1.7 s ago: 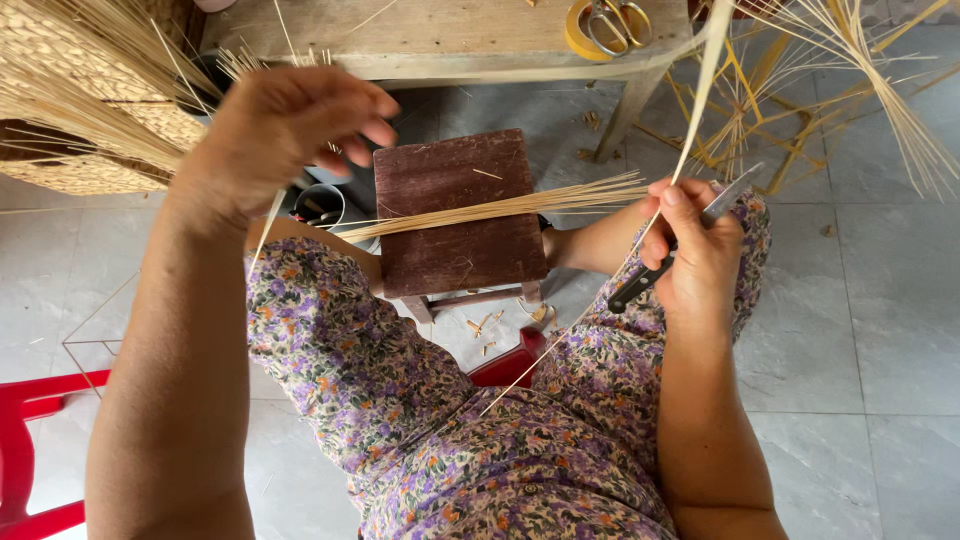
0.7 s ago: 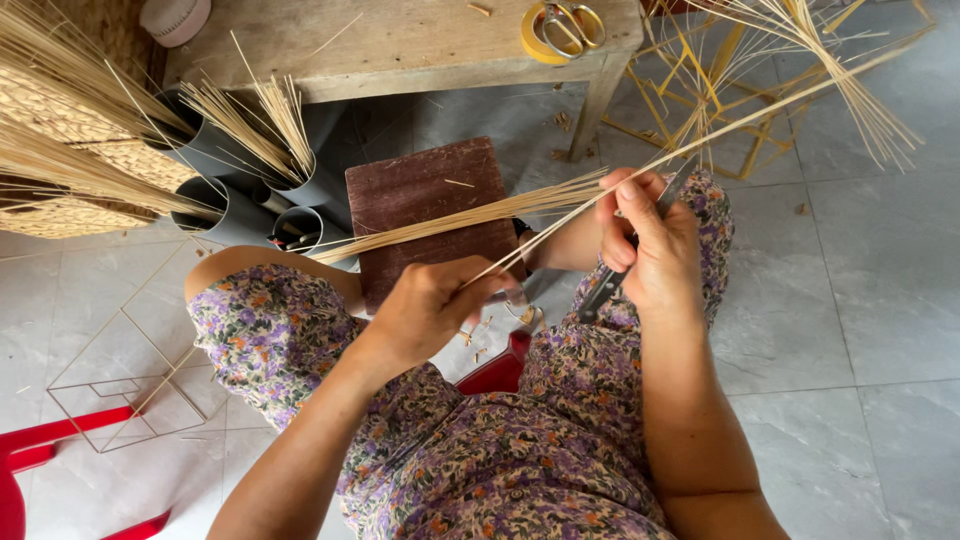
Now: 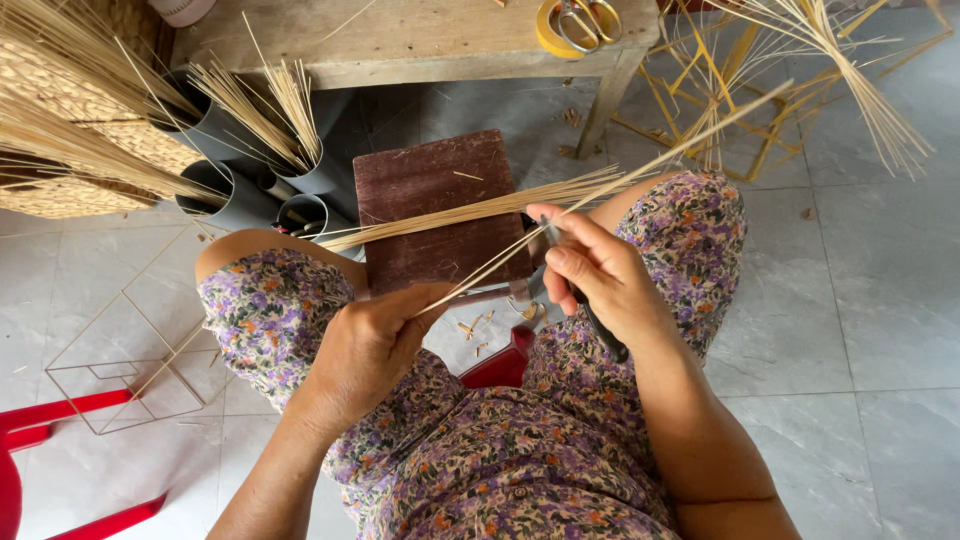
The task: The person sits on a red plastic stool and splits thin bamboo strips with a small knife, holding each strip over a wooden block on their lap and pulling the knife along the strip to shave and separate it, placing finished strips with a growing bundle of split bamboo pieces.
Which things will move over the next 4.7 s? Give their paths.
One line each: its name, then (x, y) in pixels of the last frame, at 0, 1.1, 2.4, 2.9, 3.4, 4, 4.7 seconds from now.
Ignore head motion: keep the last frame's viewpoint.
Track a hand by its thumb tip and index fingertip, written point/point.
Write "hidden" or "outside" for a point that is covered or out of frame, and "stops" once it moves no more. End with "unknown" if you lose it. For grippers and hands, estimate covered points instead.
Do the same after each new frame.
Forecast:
small black-handled knife: (581, 288) (592, 293) (617, 307) (748, 258) (950, 290) (772, 377) (610, 375)
long thin bamboo strip: (578, 206) (554, 249) (469, 294) (457, 282) (390, 243) (425, 248) (473, 261)
thin bamboo strip: (578, 210) (569, 243) (506, 276) (739, 172) (823, 93) hidden hidden
left hand: (433, 312)/(448, 283) (456, 418)/(453, 259) (501, 291)/(510, 292) (475, 291)/(485, 284) (391, 247)/(417, 251) (423, 252)/(440, 246) (474, 266)/(487, 259)
right hand: (555, 253)/(536, 215) (573, 251)/(564, 224) (585, 247)/(574, 231) (770, 157)/(775, 173) outside (750, 308)/(737, 316) (609, 322)/(572, 324)

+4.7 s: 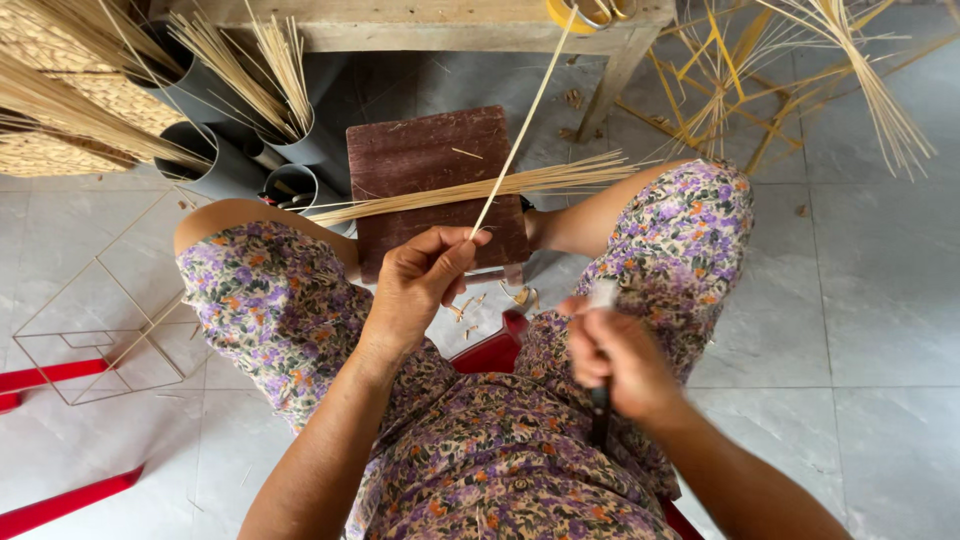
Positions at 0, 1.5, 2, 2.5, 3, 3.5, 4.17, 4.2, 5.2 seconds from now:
small black-handled knife: (602, 364) (538, 186) (621, 149) (625, 161) (493, 221) (561, 183) (573, 191) (551, 203) (577, 186)
long thin bamboo strip: (470, 243) (461, 199) (447, 210) (441, 200) (458, 196) (458, 203) (467, 197) (469, 197) (463, 185)
left hand: (470, 248)/(484, 241) (454, 209)/(461, 208) (440, 219)/(449, 223) (433, 208)/(444, 210) (453, 199)/(460, 202) (449, 211)/(459, 218) (458, 205)/(466, 210) (459, 205)/(467, 212) (454, 192)/(464, 195)
right hand: (604, 311)/(566, 311) (531, 165)/(512, 148) (619, 123)/(602, 108) (632, 128)/(624, 78) (489, 218)/(471, 184) (557, 164)/(539, 139) (572, 168)/(557, 130) (551, 181)/(534, 142) (577, 165)/(565, 119)

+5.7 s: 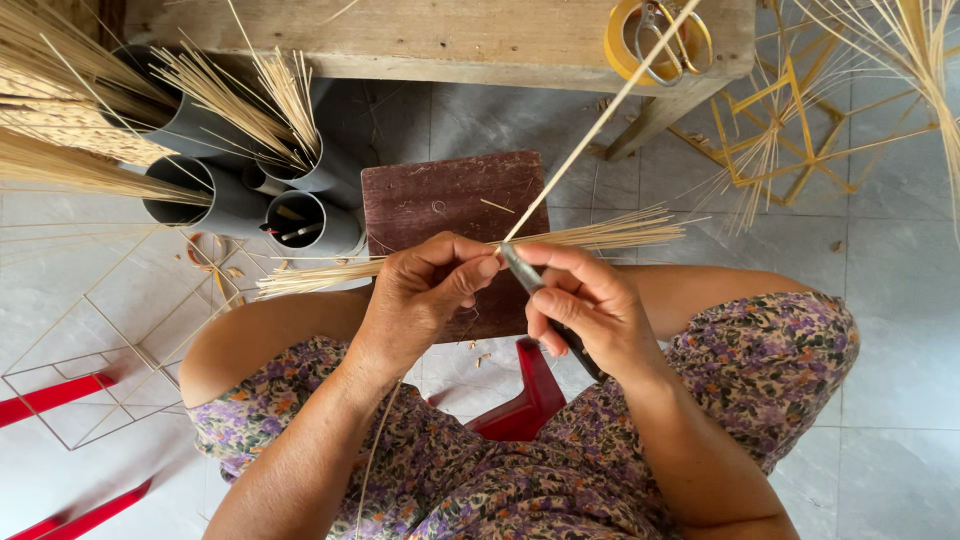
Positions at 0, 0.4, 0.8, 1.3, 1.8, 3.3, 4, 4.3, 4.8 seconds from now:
small black-handled knife: (552, 309) (536, 334) (544, 329) (592, 287) (618, 284) (609, 241) (808, 242) (680, 234) (587, 250)
long thin bamboo strip: (499, 247) (480, 240) (437, 199) (330, 80) (281, 59) (416, 176) (128, 152) (382, 166) (586, 188)
left hand: (487, 266)/(501, 260) (468, 250)/(483, 247) (430, 202)/(444, 201) (245, 29)/(265, 35) (252, 57)/(266, 56) (365, 178)/(372, 179) (29, 179)/(62, 189) (265, 185)/(278, 185) (449, 239)/(472, 253)
right hand: (541, 296)/(523, 250) (523, 323)/(491, 293) (532, 316)/(500, 284) (580, 270)/(560, 233) (613, 256)/(608, 179) (607, 209)/(614, 151) (867, 183)/(893, 149) (695, 208)/(684, 174) (578, 223)/(563, 178)

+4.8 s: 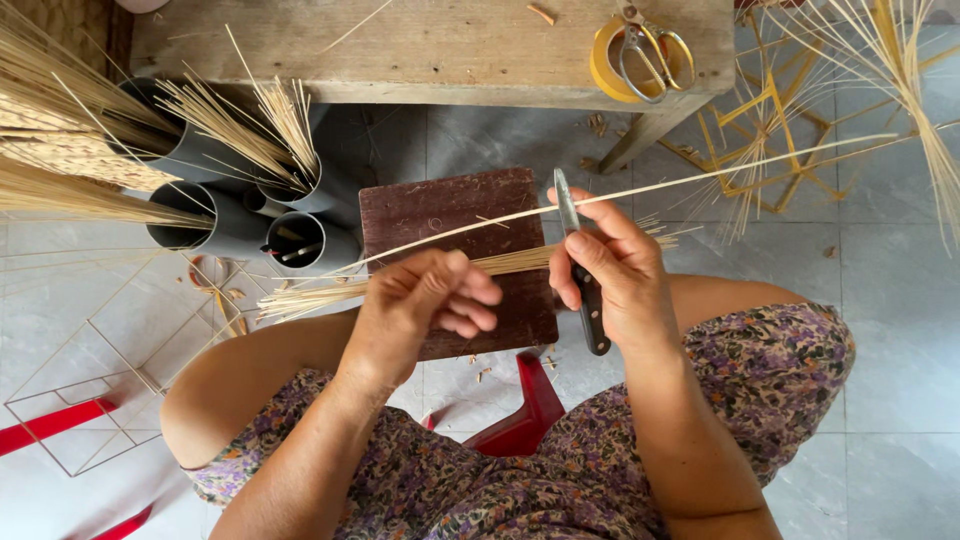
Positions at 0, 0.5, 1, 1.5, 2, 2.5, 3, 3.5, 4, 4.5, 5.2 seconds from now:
small black-handled knife: (581, 262) (547, 284) (620, 253) (675, 237) (611, 264) (611, 269) (627, 281) (587, 285) (608, 296) (638, 257) (581, 283)
long thin bamboo strip: (578, 202) (583, 210) (579, 210) (448, 210) (444, 274) (438, 290) (437, 278) (450, 287) (444, 274) (447, 283) (472, 282)
left hand: (445, 256)/(469, 268) (485, 268)/(492, 251) (420, 263)/(427, 251) (298, 232)/(298, 227) (450, 282)/(462, 267) (470, 285)/(482, 269) (463, 274)/(471, 263) (471, 282)/(481, 265) (464, 269)/(471, 256) (468, 276)/(472, 267) (476, 283)/(481, 270)
right hand: (571, 237)/(555, 194) (540, 266)/(527, 226) (616, 227)/(608, 189) (684, 208)/(681, 168) (606, 239)/(594, 204) (608, 245)/(595, 206) (627, 252)/(629, 184) (579, 261)/(568, 220) (603, 258)/(597, 203) (642, 226)/(634, 187) (573, 259)/(558, 222)

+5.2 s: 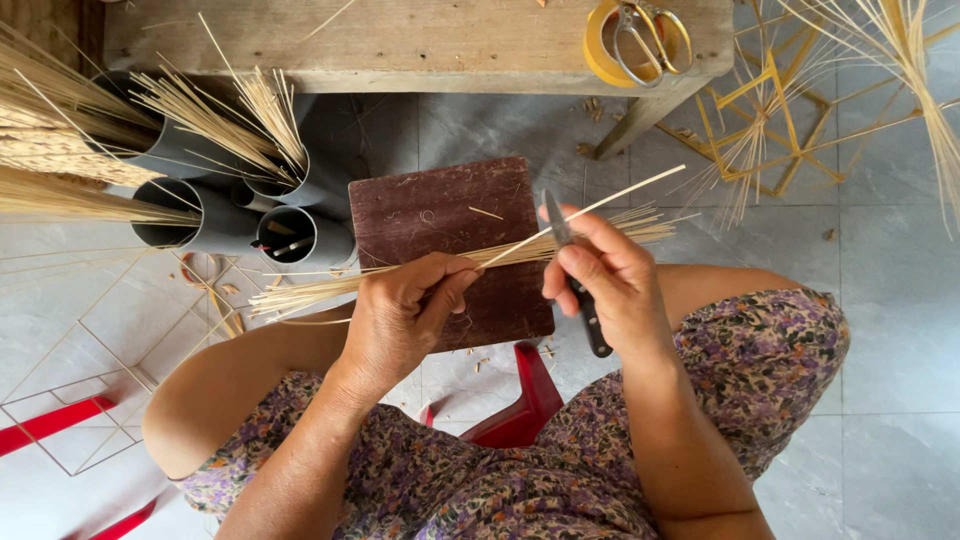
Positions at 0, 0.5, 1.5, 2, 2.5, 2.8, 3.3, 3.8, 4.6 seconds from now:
small black-handled knife: (576, 274) (628, 282) (675, 237) (547, 291) (573, 283) (717, 229) (559, 295) (729, 235) (562, 286)
long thin bamboo strip: (465, 276) (456, 264) (503, 253) (521, 246) (549, 234) (556, 229) (602, 195) (604, 186) (616, 205)
right hand: (568, 251)/(552, 213) (623, 245)/(617, 194) (685, 205)/(682, 168) (540, 270)/(525, 229) (569, 253)/(552, 225) (723, 202)/(723, 162) (544, 288)/(540, 235) (728, 213)/(777, 160) (561, 266)/(549, 231)

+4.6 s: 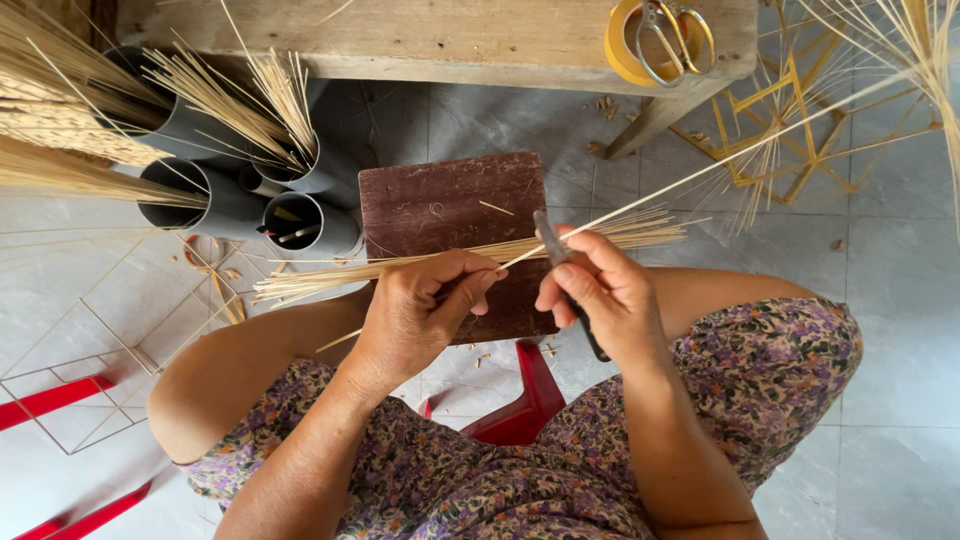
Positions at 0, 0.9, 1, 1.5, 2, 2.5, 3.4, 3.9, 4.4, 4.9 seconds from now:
small black-handled knife: (571, 285) (629, 264) (606, 270) (677, 245) (611, 267) (564, 291) (606, 287) (593, 297) (682, 252) (739, 237)
long thin bamboo strip: (630, 206) (645, 206) (642, 204) (652, 204) (630, 202) (598, 204) (602, 210) (587, 193) (628, 216) (484, 113)
left hand: (486, 278)/(496, 271) (482, 283)/(490, 272) (486, 285)/(492, 274) (482, 285)/(489, 280) (491, 285)/(498, 273) (489, 284)/(496, 275) (486, 284)/(493, 272) (485, 279)/(494, 270) (432, 293)/(444, 284) (227, 109)/(217, 107)
right hand: (571, 265)/(560, 229) (619, 243)/(606, 208) (592, 254)/(578, 221) (682, 215)/(673, 181) (599, 244)/(585, 212) (555, 272)/(539, 241) (595, 260)/(593, 213) (593, 267)/(590, 213) (693, 224)/(693, 187) (768, 196)/(783, 156)

